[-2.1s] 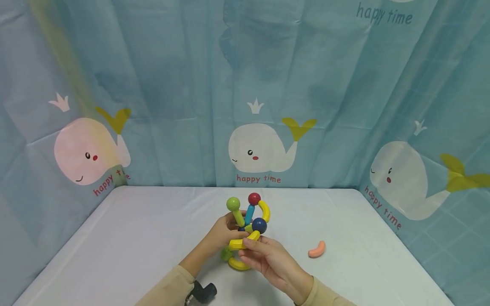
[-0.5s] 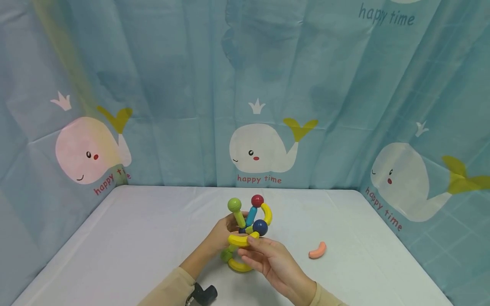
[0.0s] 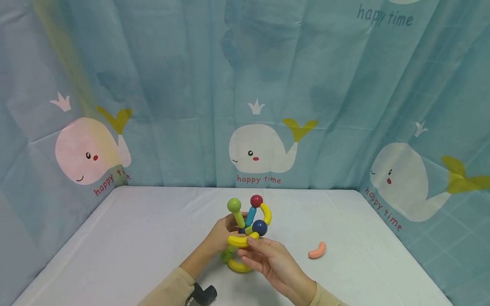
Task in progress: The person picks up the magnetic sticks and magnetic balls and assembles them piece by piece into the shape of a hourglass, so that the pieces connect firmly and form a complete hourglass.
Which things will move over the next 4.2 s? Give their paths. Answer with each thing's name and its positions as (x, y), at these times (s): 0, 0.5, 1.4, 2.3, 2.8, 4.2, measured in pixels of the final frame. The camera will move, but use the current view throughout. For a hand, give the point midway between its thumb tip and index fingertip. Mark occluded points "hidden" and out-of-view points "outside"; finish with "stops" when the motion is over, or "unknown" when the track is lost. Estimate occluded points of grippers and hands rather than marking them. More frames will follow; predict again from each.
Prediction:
yellow curved magnetic stick: (243, 242) (245, 240) (249, 237) (255, 229) (257, 227) (246, 223)
left hand: (244, 226) (245, 224) (247, 222) (249, 217) stops
right hand: (239, 240) (241, 237) (244, 237) (252, 230) (255, 226) (243, 223)

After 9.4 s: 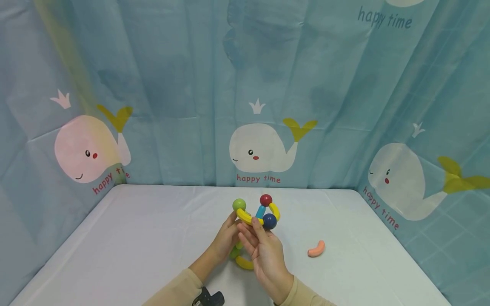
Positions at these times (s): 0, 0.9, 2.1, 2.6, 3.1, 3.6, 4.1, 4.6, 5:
orange curved magnetic stick: (318, 251) (318, 251) (318, 251) (318, 251) (318, 251) (318, 251) (316, 248) (309, 245) (304, 235)
left hand: (240, 215) (248, 221) stops
right hand: (247, 218) (246, 221) (246, 221) (247, 237) (306, 236) (326, 243) (312, 246) (302, 245) (297, 237)

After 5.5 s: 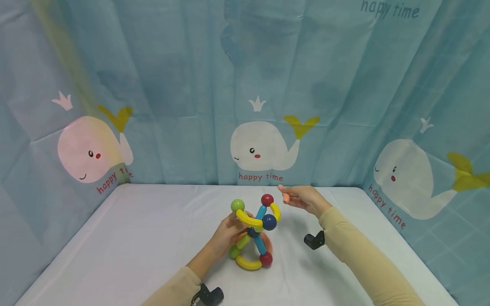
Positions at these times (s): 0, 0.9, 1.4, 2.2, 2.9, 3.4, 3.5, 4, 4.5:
orange curved magnetic stick: (284, 194) (263, 188) (261, 188) (257, 186) (250, 188) stops
left hand: (245, 220) (246, 220) (245, 219) (238, 217) (238, 217) (238, 218) (237, 218) (229, 207) (232, 206)
right hand: (278, 190) (254, 187) (256, 187) (252, 186) (243, 187) stops

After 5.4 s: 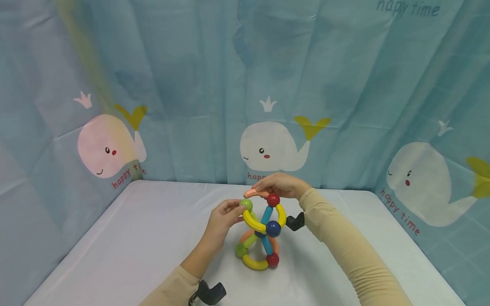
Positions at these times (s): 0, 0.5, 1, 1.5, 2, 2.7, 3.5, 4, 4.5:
left hand: (240, 206) (240, 205) (239, 206) (237, 206) (237, 206) (236, 206) (237, 206) (237, 205) (228, 211)
right hand: (249, 191) (250, 192) (250, 193) (249, 194) (249, 194) (248, 194) (271, 198) (272, 201) (279, 209)

